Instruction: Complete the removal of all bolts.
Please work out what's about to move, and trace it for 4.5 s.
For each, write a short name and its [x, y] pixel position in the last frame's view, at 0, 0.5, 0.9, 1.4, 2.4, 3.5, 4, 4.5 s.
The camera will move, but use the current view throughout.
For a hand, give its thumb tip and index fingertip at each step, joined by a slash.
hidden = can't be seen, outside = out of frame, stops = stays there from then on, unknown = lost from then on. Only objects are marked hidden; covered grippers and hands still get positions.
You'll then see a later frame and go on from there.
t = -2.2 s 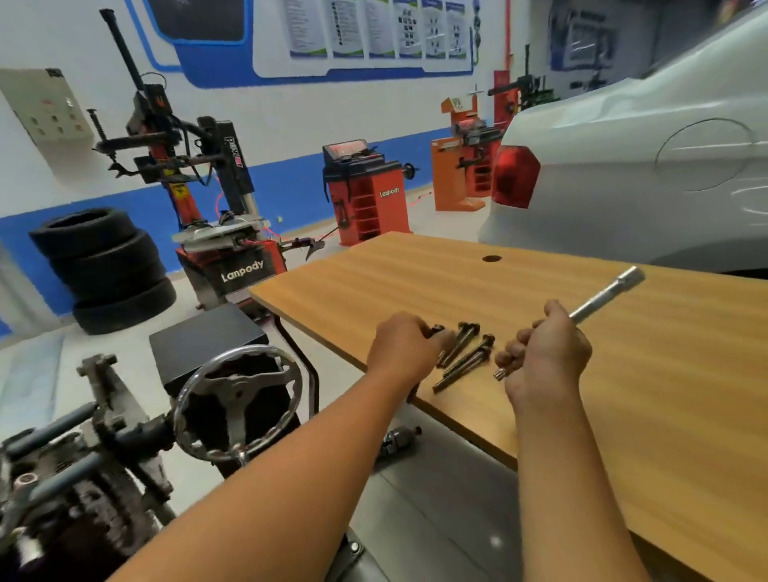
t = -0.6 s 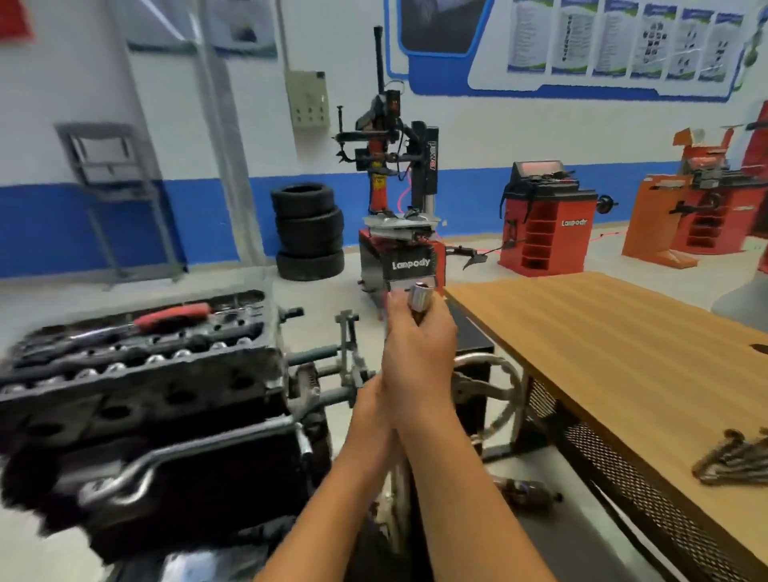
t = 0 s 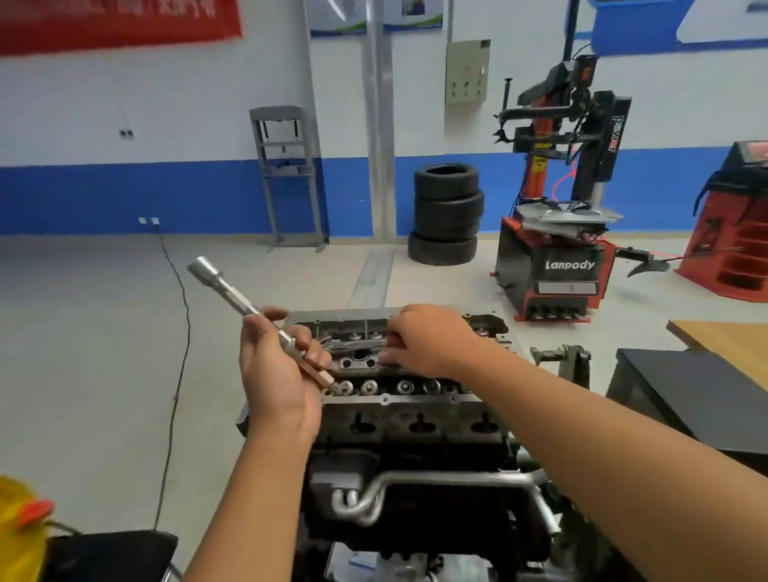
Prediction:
chrome extension bar with bit socket: [262, 322] [206, 260] [405, 269] [411, 266] [349, 273] [358, 265] [369, 266] [381, 267]
red-handled ratchet wrench: [402, 343] [459, 235] [554, 256] [522, 300] [479, 293] [442, 269] [439, 251] [440, 248]
left hand: [254, 311]/[288, 314] [223, 254]/[240, 251] [409, 261]/[416, 262] [418, 259]/[422, 262] [354, 261]/[359, 264] [369, 258]/[370, 260] [375, 259]/[384, 261] [391, 263]/[399, 289]
right hand: [375, 349]/[398, 342] [460, 235]/[452, 250] [541, 224]/[546, 224] [496, 235]/[496, 227] [441, 235]/[443, 211] [406, 209]/[414, 191] [395, 201]/[401, 177] [393, 202]/[397, 180]

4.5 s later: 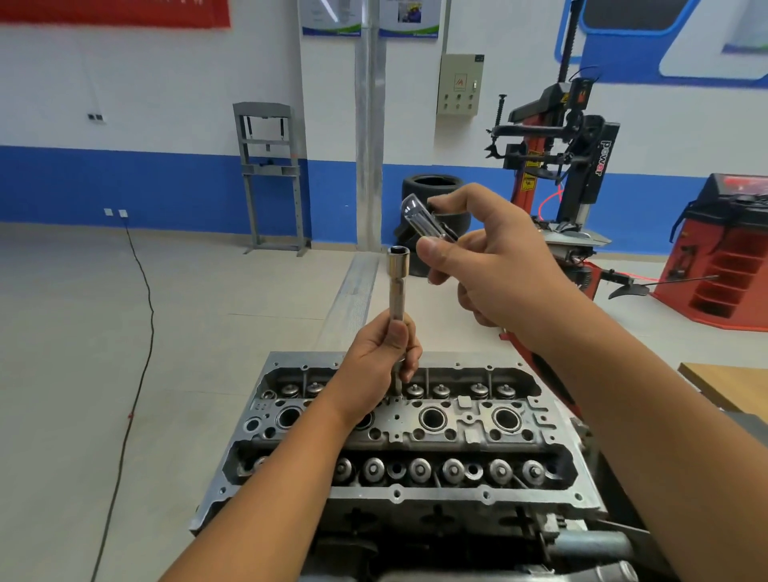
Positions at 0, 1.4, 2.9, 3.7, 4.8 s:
red-handled ratchet wrench: [490, 306] [522, 289] [515, 275] [516, 253] [500, 298]
left hand: [414, 314]/[417, 341] [415, 319]/[414, 346] [423, 258]/[431, 279] [438, 276]/[439, 298] [423, 277]/[422, 295]
right hand: [424, 236]/[429, 207] [390, 256]/[413, 239] [476, 270]/[501, 279] [458, 259]/[477, 254] [454, 277]/[461, 273]

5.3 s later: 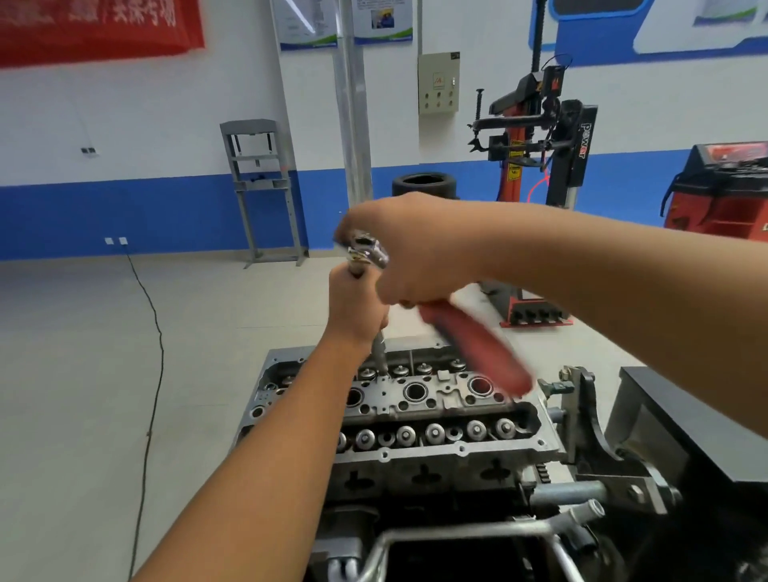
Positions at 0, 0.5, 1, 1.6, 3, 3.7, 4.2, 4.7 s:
red-handled ratchet wrench: [430, 306] [479, 276] [454, 254] [501, 150] [436, 418] stops
left hand: [388, 276]/[383, 287] [397, 269]/[393, 283] [384, 272]/[373, 287] [372, 288]/[387, 291] [375, 310]/[385, 294] [385, 329]/[377, 307] [384, 327]/[379, 311] [379, 331]/[384, 311]
right hand: [382, 278]/[348, 236] [406, 254]/[385, 215] [384, 242]/[334, 222] [444, 120]/[430, 90] [359, 245]/[359, 257] [350, 258]/[350, 276] [363, 252]/[346, 276] [362, 251]/[359, 270]

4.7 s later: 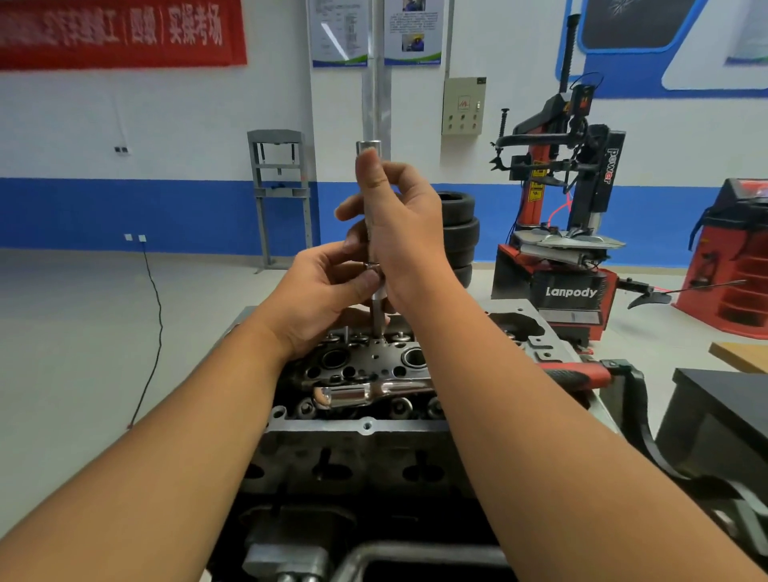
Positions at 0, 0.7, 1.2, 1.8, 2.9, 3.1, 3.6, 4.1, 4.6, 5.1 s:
left hand: [378, 275]/[386, 257] [379, 269]/[389, 268] [383, 284]/[398, 277] [373, 283]/[388, 274] [387, 283]/[382, 268] [376, 282]/[390, 270] stops
right hand: [363, 155]/[358, 187] [386, 146]/[360, 189] [381, 150]/[364, 192] [381, 156]/[349, 198] [340, 171]/[349, 195] [346, 174]/[373, 199] [358, 169]/[359, 199] [354, 170]/[346, 198] [369, 165]/[352, 199] [354, 182]/[355, 193]

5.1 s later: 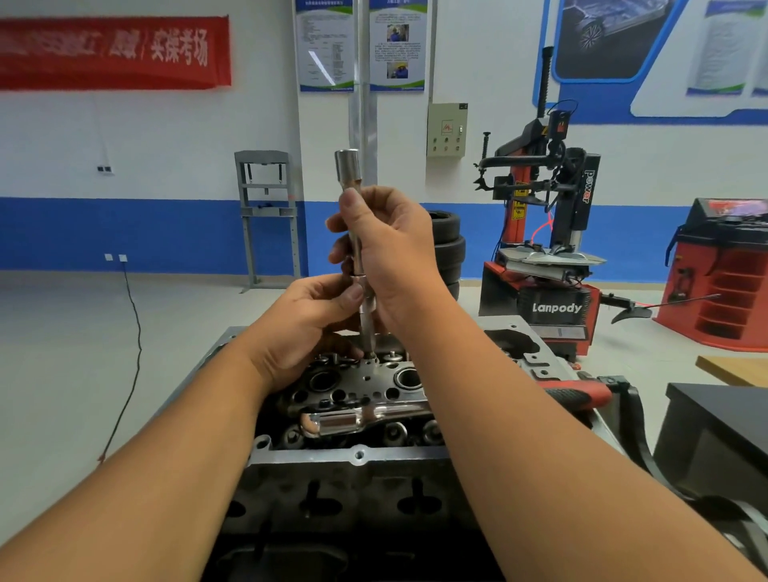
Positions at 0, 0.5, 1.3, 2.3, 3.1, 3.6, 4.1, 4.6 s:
left hand: [368, 288]/[383, 291] [368, 294]/[387, 294] [385, 330]/[381, 306] [381, 329]/[382, 310] [385, 328]/[375, 312] [387, 324]/[387, 308] [382, 313]/[383, 293] [376, 313]/[381, 296]
right hand: [343, 197]/[344, 208] [340, 195]/[338, 211] [325, 196]/[341, 219] [344, 189]/[337, 219] [344, 190]/[352, 215] [348, 182]/[349, 217] [360, 180]/[343, 214] [357, 181]/[344, 218]

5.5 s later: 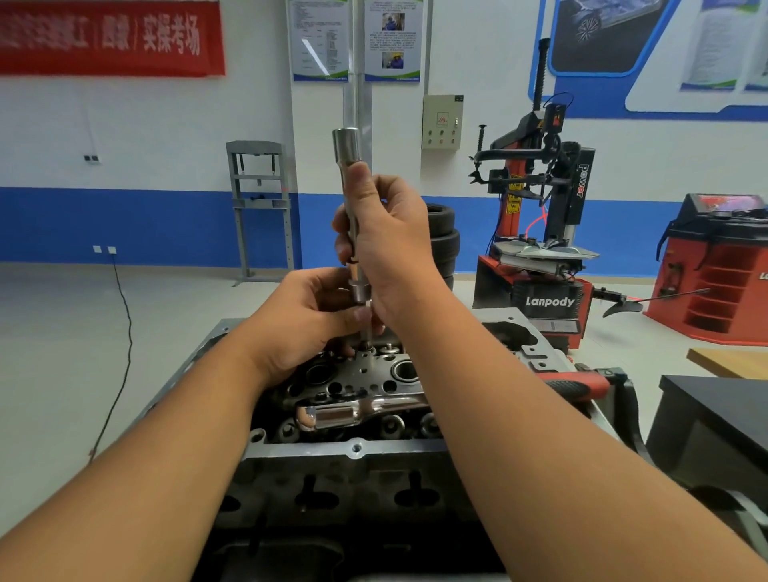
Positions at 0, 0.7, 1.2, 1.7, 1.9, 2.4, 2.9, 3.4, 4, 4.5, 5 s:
left hand: [373, 313]/[381, 290] [377, 316]/[372, 292] [380, 328]/[370, 298] [381, 319]/[376, 306] [375, 309]/[380, 303] [370, 300]/[376, 287] [362, 287]/[373, 285] [368, 279]/[365, 280] [370, 274]/[379, 281] [355, 275]/[373, 285] [358, 283]/[374, 285]
right hand: [351, 167]/[350, 200] [335, 174]/[344, 207] [331, 176]/[350, 203] [346, 170]/[332, 208] [331, 181]/[340, 212] [351, 165]/[340, 206] [354, 165]/[330, 204] [327, 172]/[340, 208] [335, 182]/[335, 206] [350, 172]/[337, 205] [357, 163]/[339, 199]

